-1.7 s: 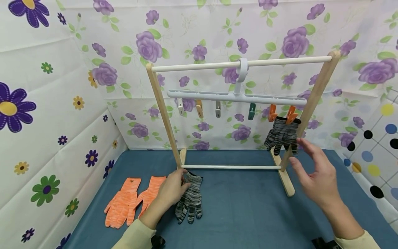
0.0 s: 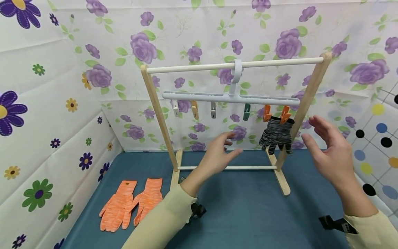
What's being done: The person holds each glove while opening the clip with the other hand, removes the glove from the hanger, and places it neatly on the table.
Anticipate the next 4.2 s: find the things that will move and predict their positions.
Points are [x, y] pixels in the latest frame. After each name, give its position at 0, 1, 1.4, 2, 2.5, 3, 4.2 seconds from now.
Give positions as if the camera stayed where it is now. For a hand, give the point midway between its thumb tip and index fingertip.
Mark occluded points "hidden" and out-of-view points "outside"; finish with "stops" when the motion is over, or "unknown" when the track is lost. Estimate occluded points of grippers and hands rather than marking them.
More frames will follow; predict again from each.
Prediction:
gray knit glove: [277, 134] [277, 134] [280, 139] [283, 146] [283, 149] [282, 151] [267, 158]
left hand: [237, 140] [269, 125] [271, 129] [273, 135] [272, 138] [271, 141] [258, 148]
right hand: [302, 126] [295, 119] [291, 119] [283, 121] [281, 122] [281, 120] [283, 119]

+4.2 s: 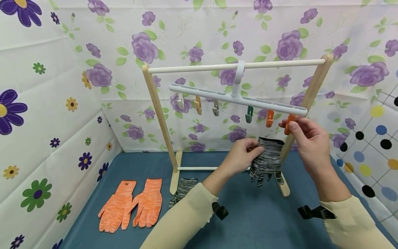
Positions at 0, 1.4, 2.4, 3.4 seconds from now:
gray knit glove: [267, 159] [235, 170] [217, 183] [212, 194]
left hand: [259, 149] [227, 157] [210, 168] [204, 180]
right hand: [284, 120] [289, 122] [289, 141] [294, 152]

